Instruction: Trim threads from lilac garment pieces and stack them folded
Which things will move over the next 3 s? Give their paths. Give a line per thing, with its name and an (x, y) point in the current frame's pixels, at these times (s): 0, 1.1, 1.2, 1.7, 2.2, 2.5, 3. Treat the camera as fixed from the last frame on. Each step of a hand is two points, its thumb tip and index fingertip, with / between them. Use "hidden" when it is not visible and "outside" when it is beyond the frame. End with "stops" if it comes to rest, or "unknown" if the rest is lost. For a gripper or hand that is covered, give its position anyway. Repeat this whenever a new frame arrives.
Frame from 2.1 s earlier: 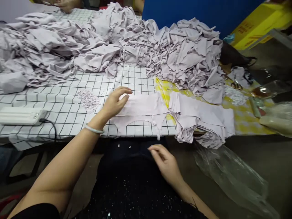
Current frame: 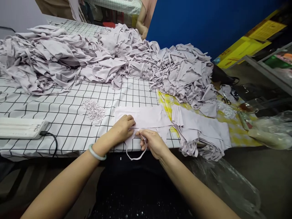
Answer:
lilac garment piece with straps: (143, 120) (142, 117) (142, 117) (142, 117) (143, 121) (141, 121) (150, 117)
left hand: (132, 127)/(135, 127) (133, 121)/(134, 124) (133, 121)/(134, 124) (131, 122)/(133, 124) (127, 122)/(130, 117) (119, 111)/(117, 108) unknown
right hand: (139, 130)/(136, 134) (136, 121)/(134, 124) (136, 120)/(134, 124) (133, 123)/(133, 128) (155, 141)/(152, 138) (161, 108)/(164, 109) (184, 107)/(183, 106)

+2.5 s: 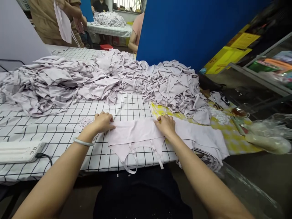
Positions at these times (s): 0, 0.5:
lilac garment piece with straps: (136, 134) (144, 132)
right hand: (155, 121)/(157, 121) (172, 121)/(171, 120)

